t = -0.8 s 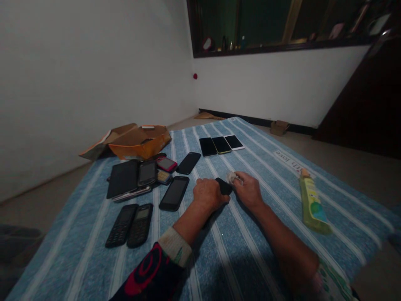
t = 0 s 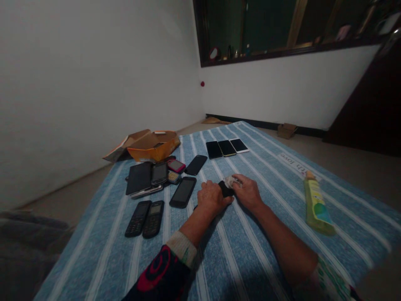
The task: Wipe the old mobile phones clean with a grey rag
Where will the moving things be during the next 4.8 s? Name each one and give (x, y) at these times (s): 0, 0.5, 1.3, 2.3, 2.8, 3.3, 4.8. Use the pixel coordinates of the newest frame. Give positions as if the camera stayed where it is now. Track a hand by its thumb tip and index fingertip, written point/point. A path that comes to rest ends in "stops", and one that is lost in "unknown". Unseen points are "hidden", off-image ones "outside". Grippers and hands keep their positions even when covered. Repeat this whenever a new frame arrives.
black smartphone: (222, 191) (223, 191) (224, 191) (214, 203) (211, 204) (213, 198) (212, 200)
grey rag: (231, 181) (230, 182) (230, 181) (224, 191) (214, 196) (205, 211) (207, 203)
left hand: (232, 198)/(218, 190) (232, 197)/(218, 190) (232, 196)/(219, 191) (220, 217)/(215, 197) (214, 225)/(211, 200) (207, 228)/(209, 198) (207, 227)/(211, 203)
right hand: (235, 183)/(229, 177) (234, 183)/(228, 178) (234, 183)/(228, 177) (226, 197)/(224, 198) (218, 209)/(210, 201) (207, 223)/(198, 215) (206, 213)/(196, 209)

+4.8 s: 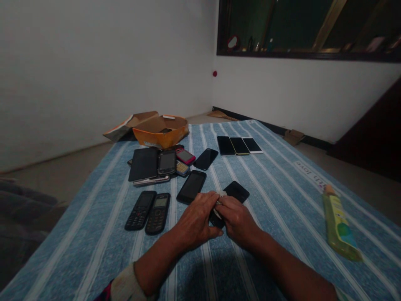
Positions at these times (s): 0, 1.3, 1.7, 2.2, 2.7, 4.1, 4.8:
grey rag: (220, 203) (214, 210) (215, 208) (213, 215) (224, 213) (228, 205) (229, 207)
left hand: (218, 229)/(224, 203) (214, 203)/(215, 204) (208, 197)/(208, 197) (210, 198)/(210, 197) (220, 209)/(228, 208) (224, 213)/(224, 207) (219, 206)/(220, 205)
right hand: (219, 214)/(208, 207) (219, 214)/(208, 202) (221, 215)/(213, 197) (221, 220)/(210, 218) (225, 212)/(220, 193) (231, 199)/(232, 201) (233, 199)/(229, 201)

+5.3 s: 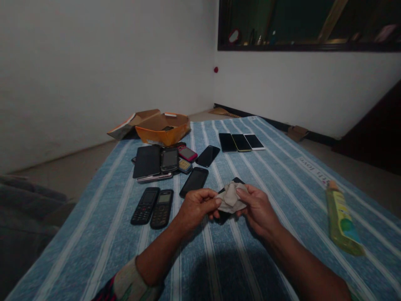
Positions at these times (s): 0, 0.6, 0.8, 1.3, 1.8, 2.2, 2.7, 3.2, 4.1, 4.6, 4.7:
grey rag: (231, 199) (229, 200) (228, 201) (232, 200) (231, 210) (230, 198) (227, 209) (223, 214) (221, 218) (230, 202) (231, 203)
left hand: (225, 201)/(222, 204) (227, 200)/(223, 205) (223, 198)/(224, 202) (224, 202)/(228, 193) (230, 210)/(232, 196) (225, 200)/(225, 191) (222, 195)/(221, 198) (224, 198)/(220, 198) (223, 196)/(216, 188) (226, 204)/(230, 195) (230, 211)/(234, 196)
right hand: (236, 189)/(233, 191) (233, 198)/(233, 200) (234, 203)/(229, 206) (225, 208)/(229, 205) (229, 205)/(232, 205) (233, 195)/(232, 196) (230, 206)/(230, 206) (226, 216)/(227, 204) (221, 220)/(220, 209) (232, 202)/(234, 203) (232, 202)/(234, 203)

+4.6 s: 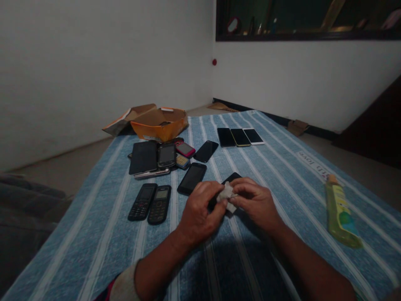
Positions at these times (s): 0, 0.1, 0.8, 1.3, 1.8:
black smartphone: (228, 186) (228, 186) (228, 186) (220, 198) (224, 189)
grey rag: (227, 197) (228, 199) (226, 197) (229, 189) (212, 209)
left hand: (223, 200)/(227, 191) (227, 206)/(231, 191) (231, 206)/(227, 195) (219, 222)/(214, 193) (214, 217)/(209, 188)
right hand: (229, 198)/(231, 198) (229, 198)/(231, 198) (231, 197)/(227, 196) (235, 191)/(229, 191) (217, 210)/(210, 214)

